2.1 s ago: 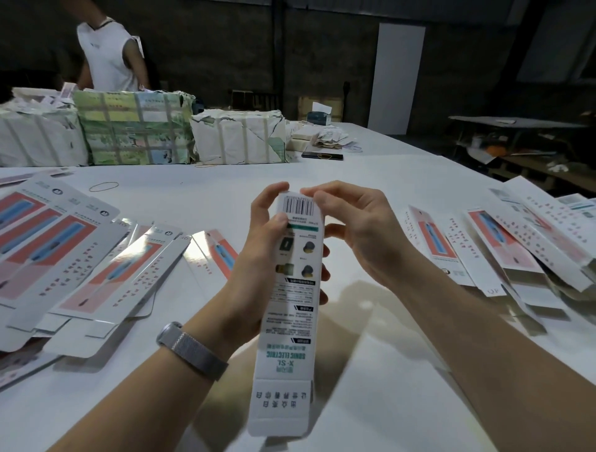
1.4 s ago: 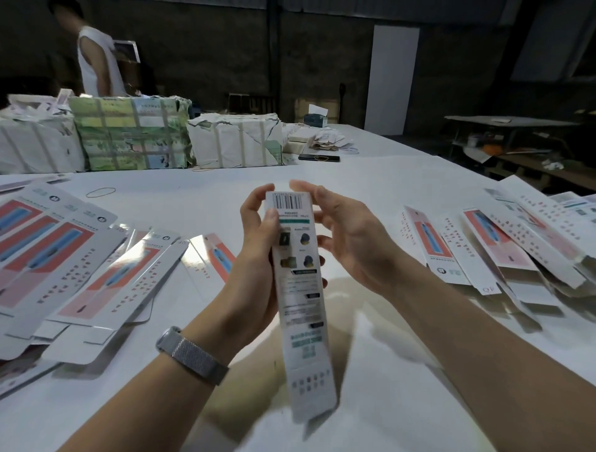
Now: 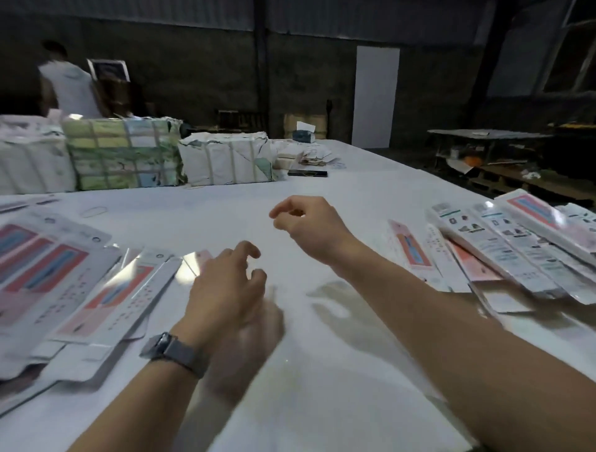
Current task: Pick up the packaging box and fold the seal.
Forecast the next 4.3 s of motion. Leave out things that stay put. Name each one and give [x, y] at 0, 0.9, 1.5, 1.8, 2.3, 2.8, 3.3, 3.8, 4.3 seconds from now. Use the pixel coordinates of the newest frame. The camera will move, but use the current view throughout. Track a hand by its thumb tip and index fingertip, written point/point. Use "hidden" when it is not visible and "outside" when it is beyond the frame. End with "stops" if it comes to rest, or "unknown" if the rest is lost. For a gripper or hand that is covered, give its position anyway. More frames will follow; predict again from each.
pink and white toothbrush box: [193, 268] [250, 252] [264, 296] [285, 299] [275, 302] [278, 318] [288, 320] [263, 307] [276, 289]
left hand: [254, 265]/[258, 254] [250, 255]/[247, 198] [239, 212]/[279, 210] [281, 234]/[248, 201] [278, 237]/[262, 197] [268, 224]/[313, 250] [307, 224]/[302, 225] [254, 225]/[278, 227] [261, 221]/[245, 192]
right hand: [275, 218]/[267, 218] [284, 221]/[284, 209] [268, 225]/[267, 202] [291, 209]/[269, 215] [301, 213]/[283, 182] [271, 219]/[280, 216] [288, 210]/[305, 195] [262, 222]/[259, 202] [278, 219]/[276, 195]

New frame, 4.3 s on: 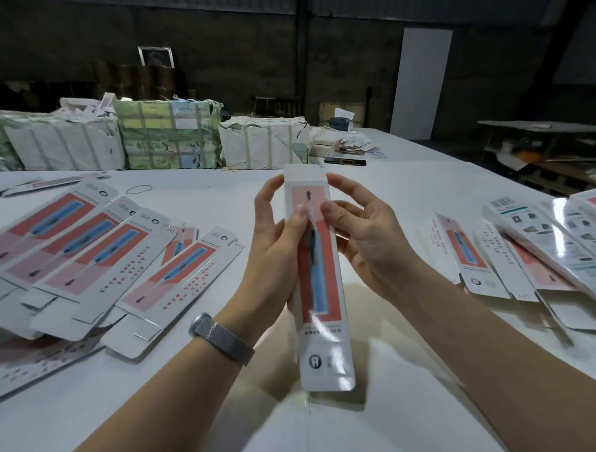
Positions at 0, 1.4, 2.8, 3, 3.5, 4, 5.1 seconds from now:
pink and white toothbrush box: [318, 278] [329, 308] [318, 311] [319, 315] [320, 307] [345, 227] [507, 249]
left hand: [304, 204]/[289, 173] [320, 220]/[320, 193] [316, 219]/[319, 192] [316, 220]/[322, 194] [313, 215]/[313, 196] [293, 190]/[296, 173] [259, 256]/[252, 227]
right hand: [323, 203]/[321, 177] [335, 189]/[335, 203] [341, 182]/[322, 200] [342, 183]/[317, 198] [371, 166]/[309, 186] [317, 225]/[331, 165] [320, 197]/[315, 207]

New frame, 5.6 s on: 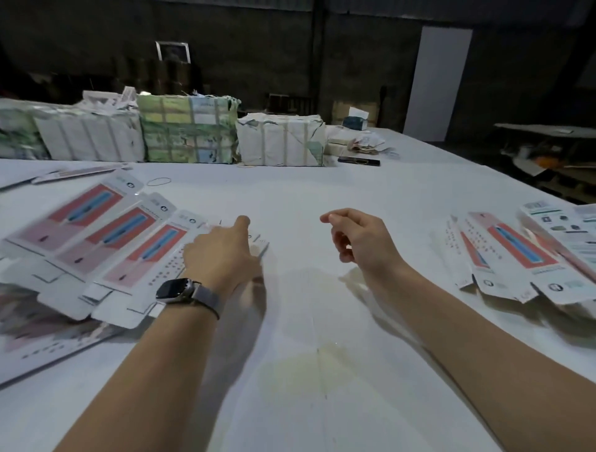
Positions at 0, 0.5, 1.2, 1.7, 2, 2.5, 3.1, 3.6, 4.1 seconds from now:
pink and white toothbrush box: [237, 250] [304, 204] [317, 278] [335, 296] [342, 299] [336, 292] [345, 303] [337, 304] [340, 300]
left hand: [254, 253]/[243, 226] [293, 183]/[303, 154] [308, 199]/[354, 219] [337, 221]/[362, 227] [343, 212]/[346, 189] [319, 207]/[334, 190] [338, 214]/[335, 184] [334, 211]/[342, 191] [340, 212]/[343, 178]
right hand: [332, 218]/[321, 224] [344, 194]/[342, 183] [339, 225]/[337, 168] [353, 193]/[371, 194] [361, 191]/[380, 187] [348, 192]/[368, 158] [365, 211]/[377, 171] [349, 201]/[341, 209] [363, 190]/[355, 203]

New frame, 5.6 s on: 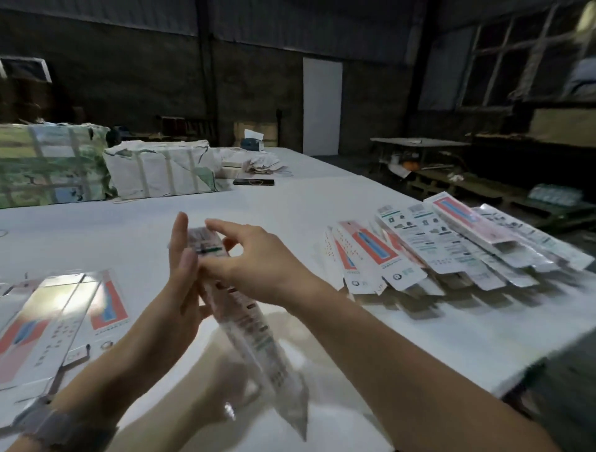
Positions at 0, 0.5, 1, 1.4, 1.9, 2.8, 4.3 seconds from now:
pink and white toothbrush box: [247, 322] [472, 239] hidden hidden hidden hidden hidden
pink and white toothbrush box: [42, 331] [42, 331] [42, 331] [67, 307] [170, 282] [193, 329] [201, 335]
left hand: [197, 245]/[191, 201] [220, 280]/[223, 278] [175, 300]/[162, 275] [122, 301]/[122, 274] [164, 252]/[139, 193] [185, 247]/[231, 261] [183, 252]/[190, 227]
right hand: [194, 257]/[203, 211] [424, 209]/[424, 211] [269, 218]/[263, 223] [186, 278]/[173, 282] [219, 231]/[216, 217] [210, 233]/[214, 217] [205, 242]/[201, 233]

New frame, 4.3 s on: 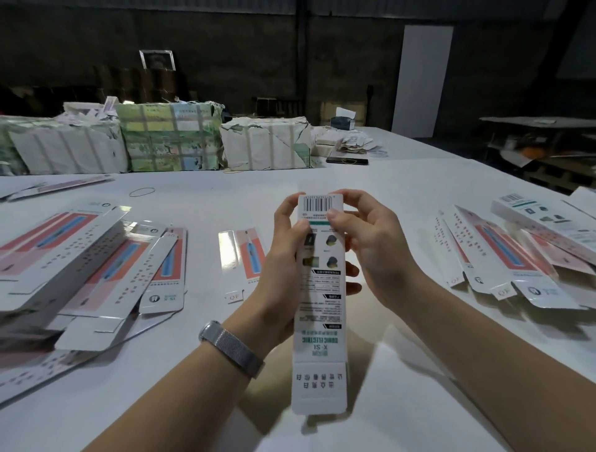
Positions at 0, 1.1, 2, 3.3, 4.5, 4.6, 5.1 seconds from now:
pink and white toothbrush box: [320, 300] [333, 317] [323, 312] [460, 185] hidden hidden hidden
pink and white toothbrush box: [243, 262] [243, 262] [243, 262] [243, 262] [247, 252] [256, 252] [313, 231]
left hand: [308, 219]/[314, 195] [330, 225]/[331, 193] [319, 222]/[324, 197] [296, 218]/[304, 203] [281, 269]/[259, 260] [275, 270]/[260, 255] [293, 244]/[303, 203]
right hand: [331, 211]/[324, 202] [344, 207]/[340, 212] [356, 179]/[330, 201] [430, 148]/[435, 126] [312, 228]/[306, 225] [326, 225]/[318, 223] [341, 205]/[350, 181]

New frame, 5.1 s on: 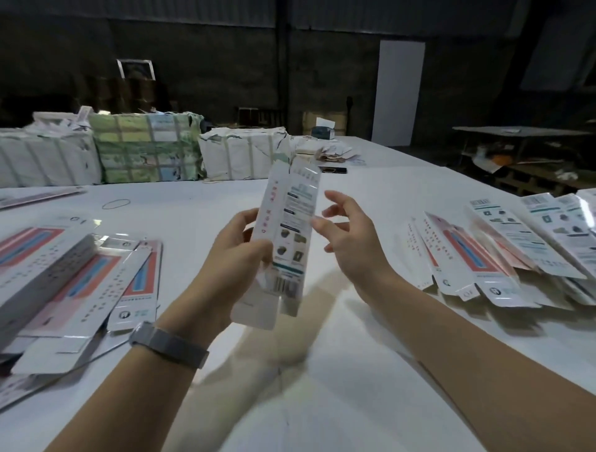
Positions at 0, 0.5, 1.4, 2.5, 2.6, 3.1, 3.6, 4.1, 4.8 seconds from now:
pink and white toothbrush box: [282, 240] [277, 267] [288, 290] [297, 307] [296, 304] [303, 299] [295, 312] [296, 315] [300, 321]
left hand: [267, 253]/[276, 213] [268, 210]/[303, 209] [270, 212]/[322, 225] [318, 234]/[331, 237] [313, 235]/[334, 240] [307, 224]/[282, 207] [280, 230]/[280, 201] [286, 234]/[289, 206] [295, 236]/[290, 209]
right hand: [313, 214]/[323, 191] [291, 242]/[302, 188] [299, 219]/[304, 174] [331, 191]/[334, 179] [317, 206]/[311, 197] [316, 214]/[314, 190] [307, 222]/[301, 196] [309, 220]/[298, 208] [318, 202]/[307, 206]

